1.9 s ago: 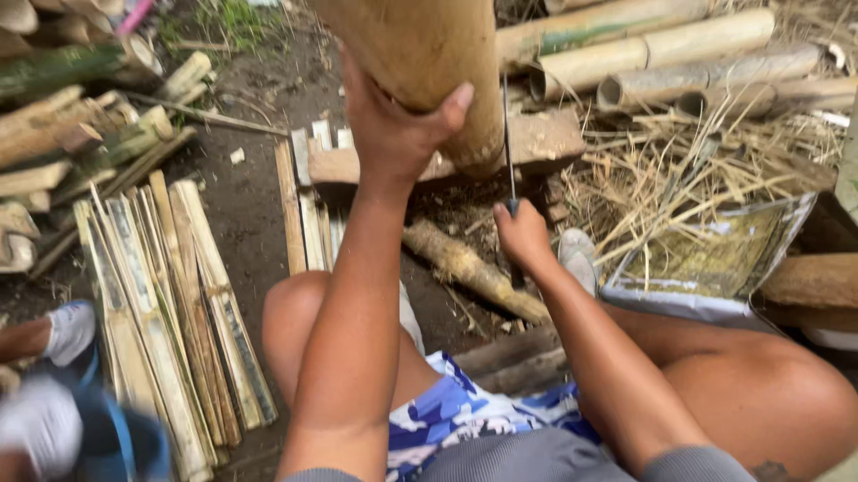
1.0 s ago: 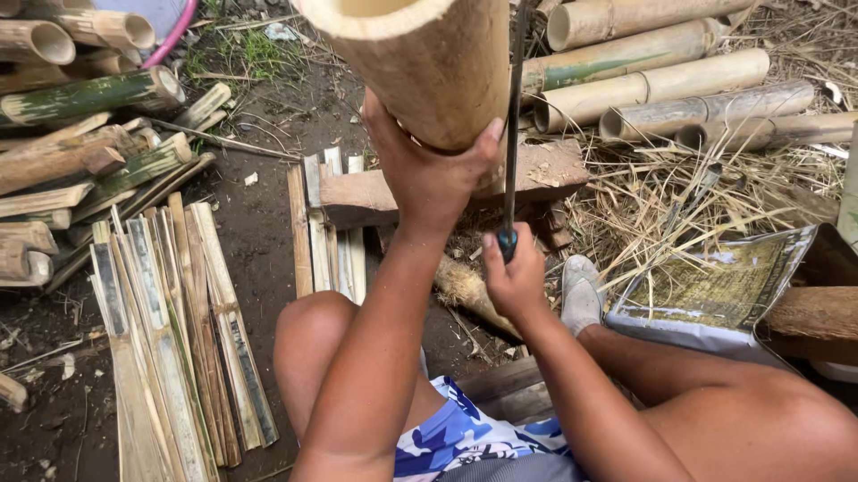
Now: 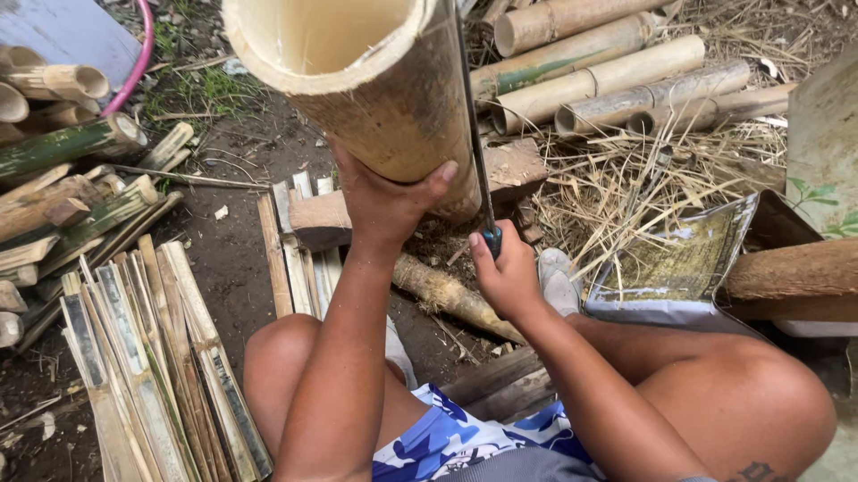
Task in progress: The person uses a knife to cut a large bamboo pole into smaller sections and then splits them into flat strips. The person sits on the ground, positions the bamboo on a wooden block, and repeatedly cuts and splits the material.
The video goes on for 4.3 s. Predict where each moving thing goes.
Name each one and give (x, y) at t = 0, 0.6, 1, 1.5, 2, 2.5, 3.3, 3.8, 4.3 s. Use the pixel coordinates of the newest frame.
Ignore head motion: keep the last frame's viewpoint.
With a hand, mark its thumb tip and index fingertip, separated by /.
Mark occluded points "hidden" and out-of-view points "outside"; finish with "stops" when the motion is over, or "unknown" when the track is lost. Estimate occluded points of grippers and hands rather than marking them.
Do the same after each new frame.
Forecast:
large knife with black and blue handle: (479, 161) (480, 188) (480, 188) (486, 240) (458, 170) (465, 205) (528, 218) (531, 194) (535, 274)
thick tan bamboo section: (399, 114) (387, 106) (377, 118) (337, 108) (334, 119) (328, 119) (426, 247) (364, 169) (504, 262)
left hand: (451, 169)/(360, 109) (442, 162)/(337, 121) (440, 156)/(329, 133) (382, 152)/(281, 106) (370, 166)/(285, 115) (375, 159)/(267, 115) (359, 185)/(387, 176) (411, 218)/(331, 191) (547, 303)/(455, 222)
right hand: (471, 237)/(482, 240) (474, 240)/(484, 250) (467, 235)/(478, 244) (477, 271)/(487, 278) (444, 222)/(458, 229) (461, 252)/(468, 259) (513, 248)/(516, 264) (535, 248)/(547, 257) (520, 288)/(519, 264)

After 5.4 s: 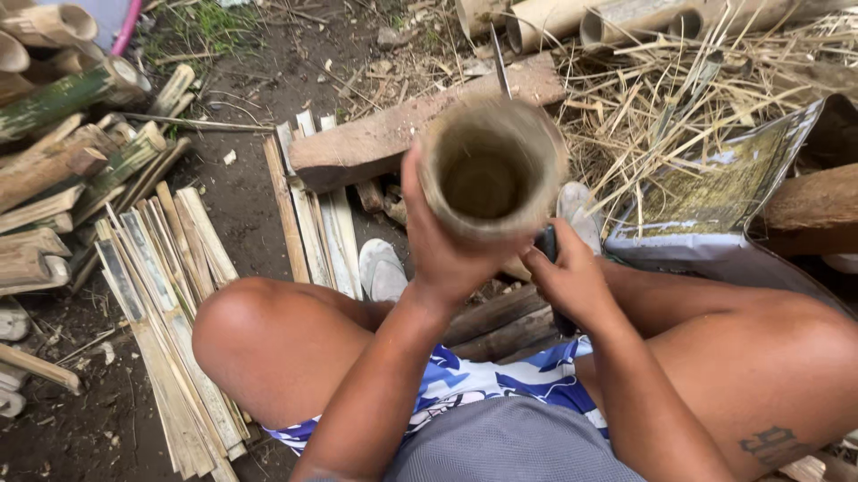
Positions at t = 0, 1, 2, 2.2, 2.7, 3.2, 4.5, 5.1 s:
large knife with black and blue handle: (542, 234) (553, 185) (518, 165) (566, 136) (485, 126) (476, 115) (477, 187) (482, 179)
thick tan bamboo section: (485, 187) (514, 121) (432, 98) (453, 104) (460, 122) (460, 139) (466, 174) (458, 190)
left hand: (536, 240)/(419, 152) (533, 175)/(461, 69) (492, 134)/(364, 56) (499, 143)/(384, 56) (494, 155)/(390, 64) (482, 179)/(400, 72) (378, 128)/(427, 88) (367, 108)/(396, 65)
right hand: (523, 254)/(532, 233) (531, 240)/(541, 231) (515, 234)/(525, 221) (533, 237)/(547, 217) (492, 245)/(510, 194) (488, 225)/(507, 200) (490, 283)/(493, 232) (496, 276)/(503, 231)

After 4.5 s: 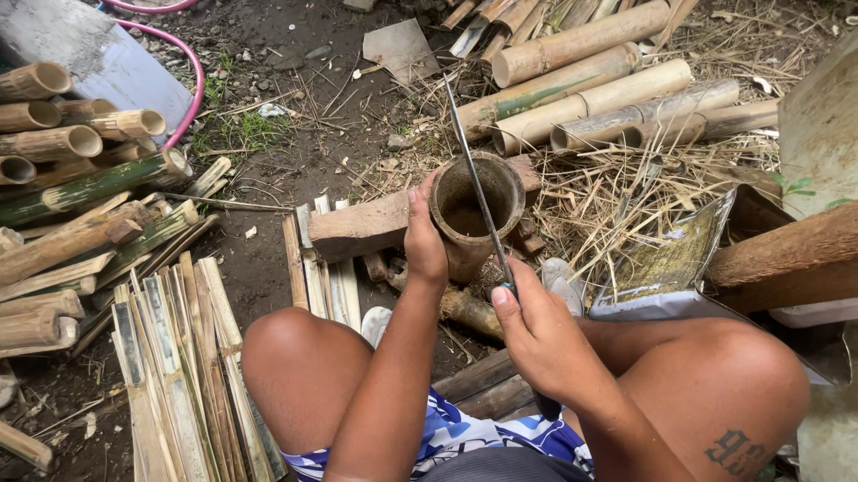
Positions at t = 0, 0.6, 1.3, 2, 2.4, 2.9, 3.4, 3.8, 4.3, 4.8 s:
large knife with black and blue handle: (488, 221) (489, 221) (484, 215) (464, 199) (462, 197) (467, 167) (476, 141) (462, 160) (471, 150) (473, 166)
thick tan bamboo section: (473, 228) (472, 229) (466, 211) (464, 194) (472, 199) (480, 207) (485, 212) (478, 216) (477, 206) (479, 215)
worn wooden club: (463, 308) (463, 308) (463, 308) (463, 308) (462, 296) (561, 337) outside (529, 181) (634, 156) (790, 119)
left hand: (411, 191)/(445, 168) (411, 173)/(429, 149) (444, 222)/(432, 208) (449, 271)/(478, 282) (432, 264)/(460, 279) (433, 205)/(445, 235) (441, 176)/(440, 208) (449, 183)/(439, 221) (461, 221)/(429, 229) (457, 239)/(435, 248)
right hand: (499, 286)/(499, 255) (501, 289)/(504, 262) (529, 242)/(498, 235) (496, 334)/(502, 317) (505, 342)/(510, 312) (615, 369)/(619, 300) (818, 322)/(852, 244) (605, 253)/(626, 173) (685, 196)/(734, 85) (694, 167)/(769, 56)

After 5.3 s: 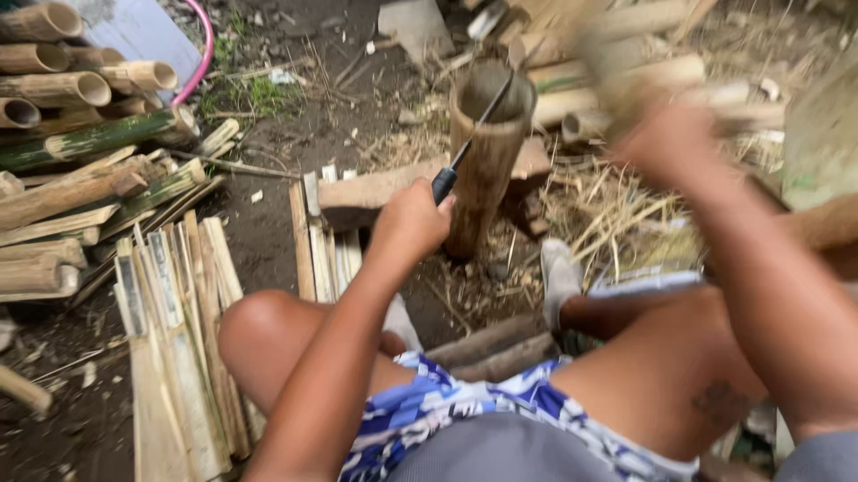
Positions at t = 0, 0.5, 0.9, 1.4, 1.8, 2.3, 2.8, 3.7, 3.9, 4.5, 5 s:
large knife with black and blue handle: (468, 145) (452, 190) (440, 202) (442, 198) (434, 247) (440, 236) (437, 246) (430, 280) (425, 288) (431, 291) (436, 293)
thick tan bamboo section: (483, 161) (473, 176) (463, 182) (466, 173) (469, 183) (466, 178) (455, 184) (420, 224) (409, 231) (402, 252) (440, 216)
worn wooden club: (610, 67) (564, 100) (532, 124) (545, 121) (556, 118) (558, 129) (630, 102) (503, 174) (505, 172) (497, 179) (559, 203)
left hand: (447, 213)/(425, 215) (442, 227)/(422, 229) (436, 230)/(417, 232) (432, 233)/(411, 235) (442, 267)/(423, 266) (440, 263)/(420, 266) (432, 282)/(414, 281) (418, 309)/(404, 306) (416, 309)/(401, 310) (416, 314)/(410, 309) (439, 308)/(423, 315)
right hand: (580, 162)/(613, 101) (617, 132)/(673, 57) (548, 203)/(580, 160) (612, 131)/(668, 57) (544, 197)/(574, 155) (543, 233)/(567, 183) (575, 141)/(638, 101) (504, 270)/(530, 224) (501, 261)/(525, 223) (505, 277)/(532, 239) (536, 267)/(565, 246)

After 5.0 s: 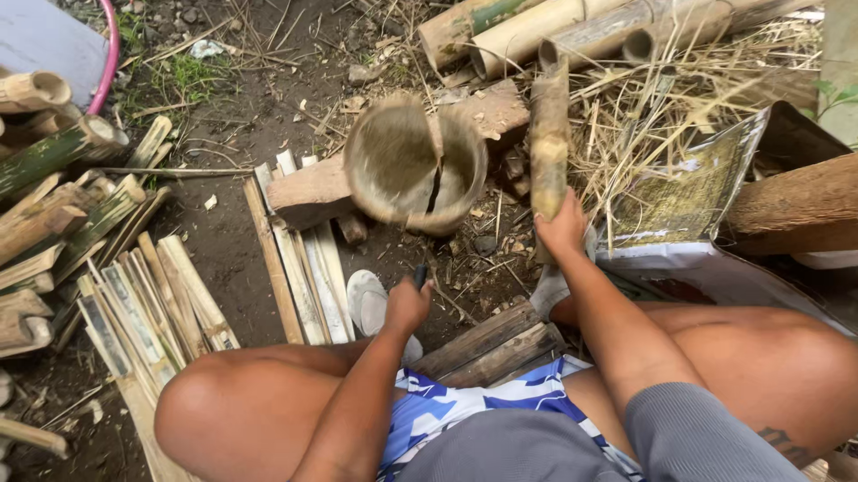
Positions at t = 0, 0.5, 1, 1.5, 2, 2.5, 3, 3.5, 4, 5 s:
large knife with black and blue handle: (425, 264) (463, 262) (475, 250) (525, 213) (492, 239) (463, 225) (470, 229) (383, 247) (399, 264) (390, 241)
thick tan bamboo section: (416, 174) (522, 154) (511, 140) (426, 202) (325, 208) (284, 181) (375, 267) (395, 277) (406, 277) (383, 262)
worn wooden club: (550, 150) (543, 197) stops
left hand: (429, 281)/(414, 289) (457, 249)/(446, 244) (559, 146)/(539, 127) (426, 33)/(405, 83) (240, 77)/(213, 161) (381, 133)/(342, 123) (417, 250)/(319, 223) (430, 286)/(342, 258) (438, 287)/(351, 260) (209, 236)/(121, 149)
right hand: (536, 216)/(570, 186) (442, 266)/(445, 268) (462, 267)/(467, 276) (507, 256)/(516, 262) (496, 276)/(507, 288) (478, 276)/(486, 263) (490, 301)/(492, 270) (478, 337)/(477, 297) (481, 343)/(485, 295) (462, 311)/(480, 276)

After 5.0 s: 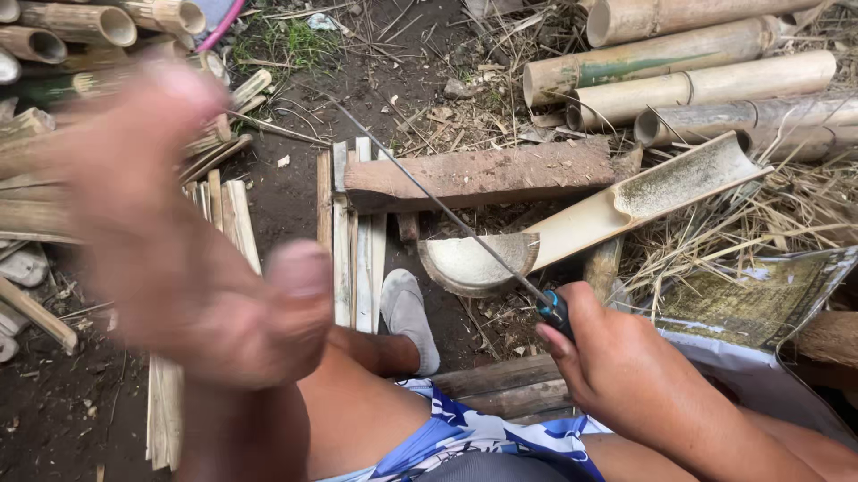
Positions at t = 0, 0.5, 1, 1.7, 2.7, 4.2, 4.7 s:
large knife with black and blue handle: (489, 250) (526, 208) (634, 65) (521, 69) (522, 172) (536, 231) (631, 185)
thick tan bamboo section: (476, 268) (483, 235) (511, 35) (482, 83) (507, 197) hidden (457, 216)
left hand: (393, 199)/(349, 103) (459, 48)/(437, 14) outside outside (674, 33)/(633, 14) unknown
right hand: (541, 335)/(567, 308) (567, 280)/(588, 268) (644, 124)/(647, 123) (540, 107)/(557, 117) (523, 212)/(540, 201) (529, 288)/(537, 295) (610, 354)/(639, 304)

